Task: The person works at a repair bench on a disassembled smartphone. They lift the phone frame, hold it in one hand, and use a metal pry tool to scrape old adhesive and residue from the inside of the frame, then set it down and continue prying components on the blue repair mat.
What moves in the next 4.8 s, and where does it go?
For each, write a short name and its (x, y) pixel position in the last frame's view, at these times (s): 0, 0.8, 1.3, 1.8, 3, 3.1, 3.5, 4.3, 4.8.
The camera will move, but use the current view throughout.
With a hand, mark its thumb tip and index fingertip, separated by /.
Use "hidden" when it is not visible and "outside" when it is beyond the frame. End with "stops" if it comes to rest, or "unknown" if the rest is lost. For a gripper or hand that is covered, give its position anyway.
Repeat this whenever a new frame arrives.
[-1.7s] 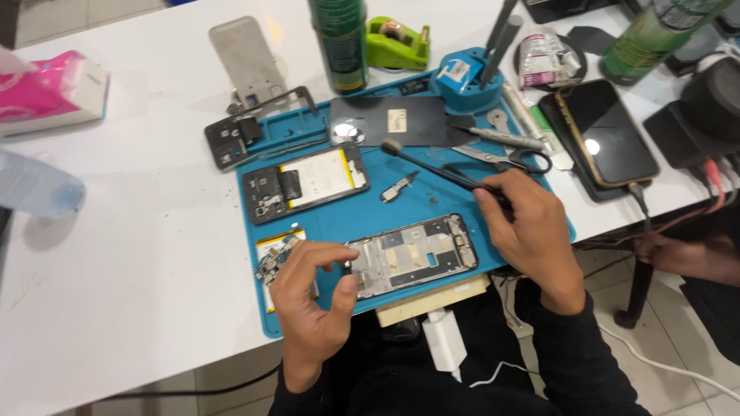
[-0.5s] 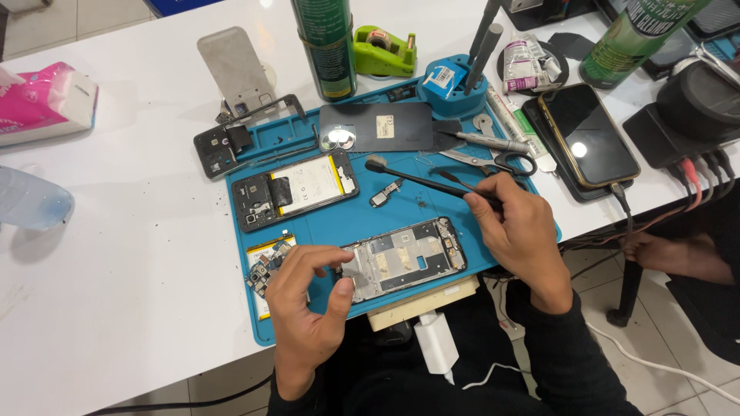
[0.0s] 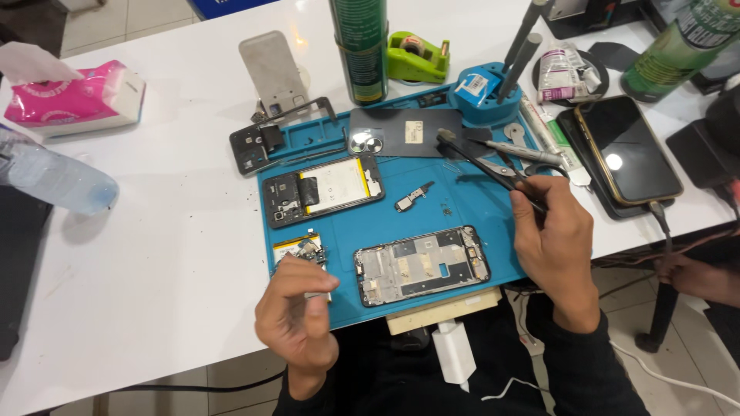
black cleaning brush: (490, 171) (471, 183) (457, 178) (458, 176) (467, 181) stops
thin metal pry tool: (516, 191) (502, 200) (499, 203) (496, 200) (442, 197) (414, 184) (380, 183) (376, 184) (372, 182)
crumpled white and purple glue tube: (560, 75) (560, 75) (560, 75) (560, 75) (560, 75) (560, 75) (562, 67) outside (733, 94)
left hand: (322, 292)/(327, 278) (281, 273)/(276, 259) (226, 165)/(207, 152) (242, 114)/(230, 116) (411, 181)/(400, 174) (373, 173)/(362, 172) (337, 172)/(328, 182) (331, 173)/(319, 183) (329, 173)/(317, 184)
right hand: (512, 192)/(527, 184) (497, 205)/(507, 193) (491, 206)/(494, 193) (488, 206)/(493, 190) (544, 129)/(550, 109) (561, 100)/(575, 88) (534, 74)/(584, 68) (701, 120)/(731, 118) (731, 24)/outside

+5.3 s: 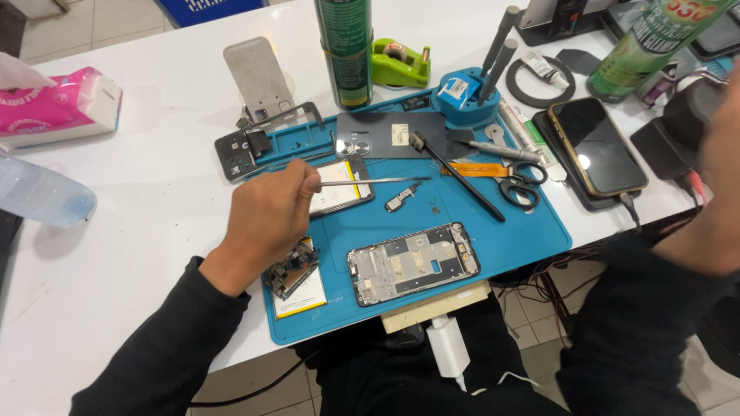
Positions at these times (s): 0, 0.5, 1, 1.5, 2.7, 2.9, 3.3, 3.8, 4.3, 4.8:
black cleaning brush: (459, 177) (459, 177) (459, 177) (454, 174) (461, 259) (487, 245) (482, 247) (493, 245) (486, 248) (485, 251)
thin metal pry tool: (361, 181) (432, 191) (473, 180) (529, 184) hidden hidden hidden hidden hidden hidden
left hand: (319, 178)/(309, 187) (366, 217)/(357, 199) (382, 216)/(371, 199) (388, 214)/(376, 201) (409, 335)/(384, 278) (414, 317)/(390, 280) (411, 296)/(390, 282) (412, 297)/(391, 284) stops
right hand: (677, 78)/(702, 50) (468, 175)/(469, 174) (492, 166)/(490, 164) (453, 197)/(471, 179) (482, 260)/(503, 266) (497, 243)/(516, 253) (486, 248)/(512, 262) (514, 246)/(533, 254) (492, 259)/(516, 260) (491, 263)/(518, 262)

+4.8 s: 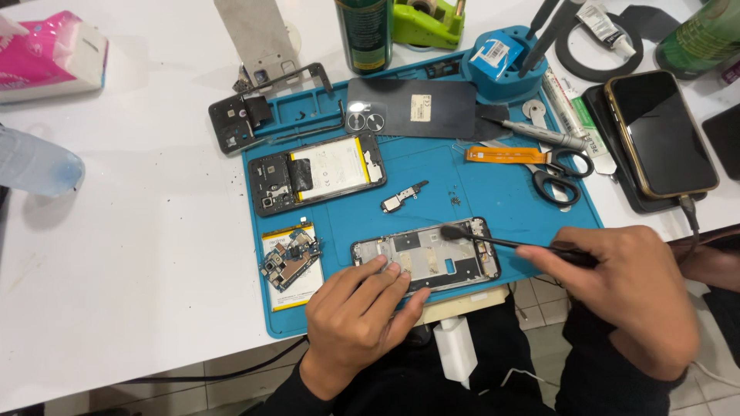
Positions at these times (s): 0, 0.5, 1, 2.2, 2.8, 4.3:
black cleaning brush: (509, 244) (537, 232) (490, 184) (484, 189) stops
left hand: (421, 291)/(403, 277) (427, 284)/(407, 271) (365, 234)/(361, 211) (365, 228)/(386, 185) (370, 246)/(374, 233) (365, 251)/(362, 233)
right hand: (514, 255)/(543, 256) (551, 234)/(577, 240) (513, 193)/(526, 171) (483, 228)/(470, 211) (463, 235)/(457, 216) (477, 235)/(461, 214)

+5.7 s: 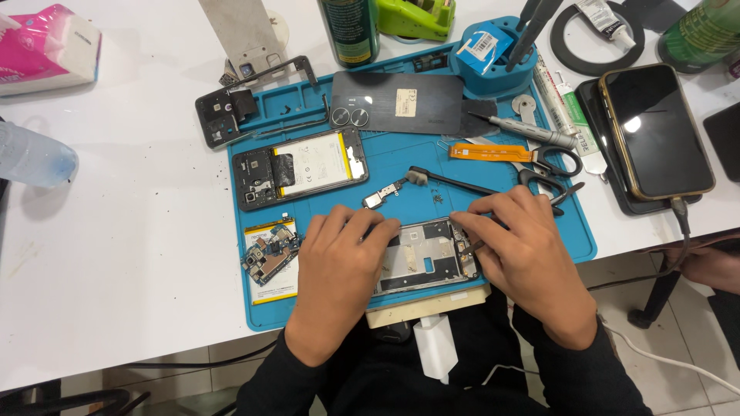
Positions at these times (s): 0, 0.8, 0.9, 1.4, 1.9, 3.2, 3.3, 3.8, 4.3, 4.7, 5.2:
bare silver and black phone frame: (412, 257) (415, 257) (414, 256) (414, 256) (416, 256) (432, 258) (433, 258) (434, 258) (432, 258) (448, 256) (454, 252)
left hand: (378, 243)/(392, 224) (392, 241)/(398, 225) (393, 240)/(399, 224) (395, 239)/(401, 223) (397, 240)/(404, 223) (419, 237)/(435, 216) (420, 237)/(436, 215) (422, 236)/(436, 215) (419, 241)/(432, 215) (444, 250)/(436, 216) (448, 253)/(443, 216)
right hand: (474, 238)/(457, 217) (476, 238)/(461, 217) (475, 241)/(459, 219) (476, 238)/(462, 217) (477, 240)/(462, 218) (478, 238)/(467, 217) (477, 238)/(466, 218) (474, 243)/(461, 217) (472, 240)/(460, 217) (475, 236)/(463, 213) (477, 230)/(472, 212)

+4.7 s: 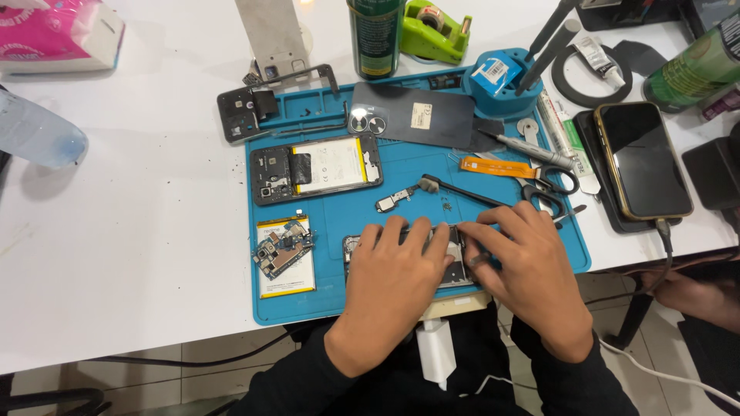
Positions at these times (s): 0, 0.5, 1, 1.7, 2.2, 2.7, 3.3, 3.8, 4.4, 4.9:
thin metal pry tool: (564, 216) (564, 216) (564, 216) (550, 230) (538, 239) (580, 246) (616, 260) (617, 230) (587, 278) (577, 223)
right hand: (473, 249)/(464, 226) (476, 243)/(473, 226) (483, 252)/(469, 228) (486, 248)/(481, 227) (471, 259)/(468, 235) (558, 243)/(530, 217) (513, 242)/(517, 232) (538, 239)/(532, 237) (608, 327)/(593, 278) (545, 225)/(541, 217)

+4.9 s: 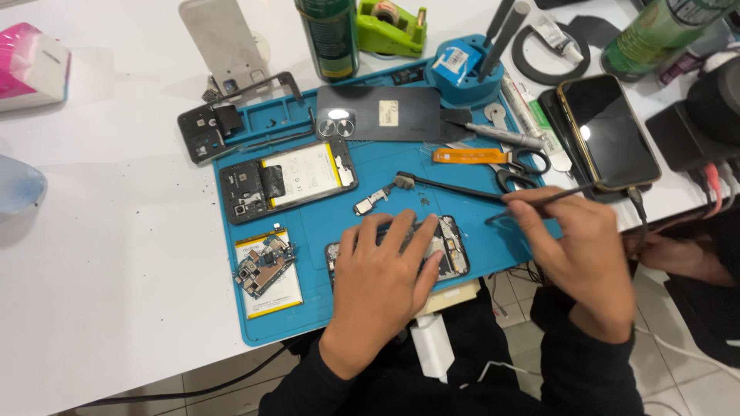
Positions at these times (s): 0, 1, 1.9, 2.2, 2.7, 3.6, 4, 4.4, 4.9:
thin metal pry tool: (550, 200) (510, 228) (515, 233) (530, 254) (497, 235) (500, 233) (482, 231) (452, 209) (460, 201)
bare silver and black phone frame: (443, 251) (438, 253) (431, 251) (429, 251) (423, 254) (415, 255) stops
left hand: (437, 255)/(431, 218) (430, 259)/(427, 219) (426, 260)/(424, 221) (429, 264)/(421, 219) (425, 266)/(415, 219) (409, 260)/(398, 221) (397, 256)/(391, 228) (400, 255)/(393, 225) (403, 254)/(398, 224)
right hand: (521, 205)/(516, 198) (463, 225)/(455, 219) (482, 221)/(468, 215) (468, 233)/(460, 219) (449, 228)/(442, 220) (455, 228)/(447, 222) (443, 234)/(439, 218) (434, 225)/(429, 210) (431, 221)/(425, 208)

